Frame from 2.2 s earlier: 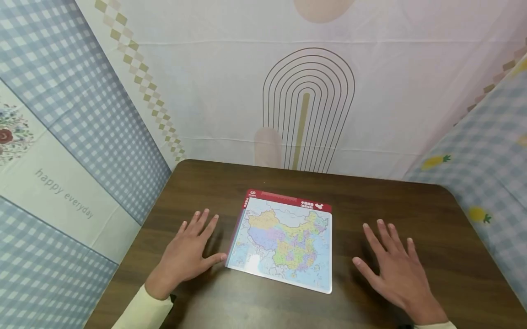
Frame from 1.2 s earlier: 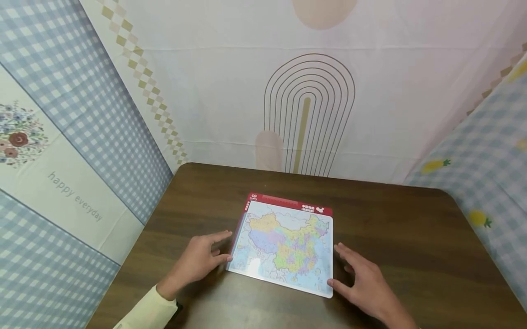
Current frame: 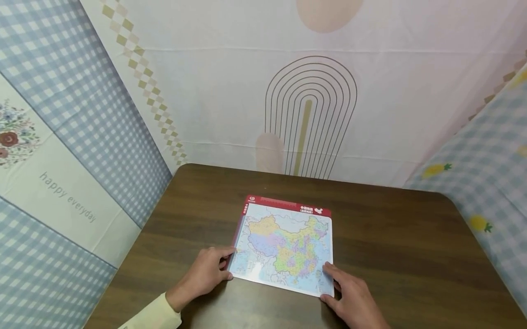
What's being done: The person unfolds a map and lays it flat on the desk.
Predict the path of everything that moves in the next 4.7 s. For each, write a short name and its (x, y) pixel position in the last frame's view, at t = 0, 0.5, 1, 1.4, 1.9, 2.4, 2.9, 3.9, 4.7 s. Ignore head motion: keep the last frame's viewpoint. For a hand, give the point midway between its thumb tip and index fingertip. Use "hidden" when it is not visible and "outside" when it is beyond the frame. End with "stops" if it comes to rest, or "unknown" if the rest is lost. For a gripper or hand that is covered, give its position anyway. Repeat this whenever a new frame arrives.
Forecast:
folded map with red border: (284, 244) (284, 243) (284, 241) (282, 241) (277, 241) stops
left hand: (237, 263) (238, 264) (241, 272) (243, 278) (247, 283) (246, 278) (226, 227) (228, 212) (227, 220)
right hand: (323, 283) (325, 279) (328, 270) (330, 260) (327, 249) (324, 248) (276, 277) (246, 282) (259, 285)

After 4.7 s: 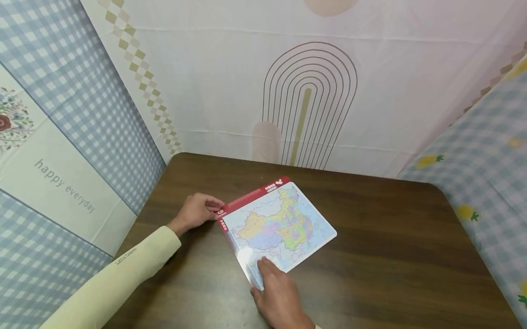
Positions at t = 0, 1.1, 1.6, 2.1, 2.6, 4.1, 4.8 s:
left hand: (223, 211) (228, 236) (235, 251) (238, 258) stops
right hand: (257, 275) (295, 266) (310, 256) (316, 255) (306, 267) (250, 261) (246, 261)

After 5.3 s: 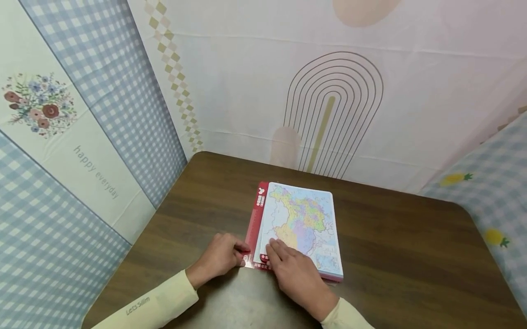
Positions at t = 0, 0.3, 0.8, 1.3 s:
right hand: (272, 254) (290, 251) (322, 252) (354, 228)

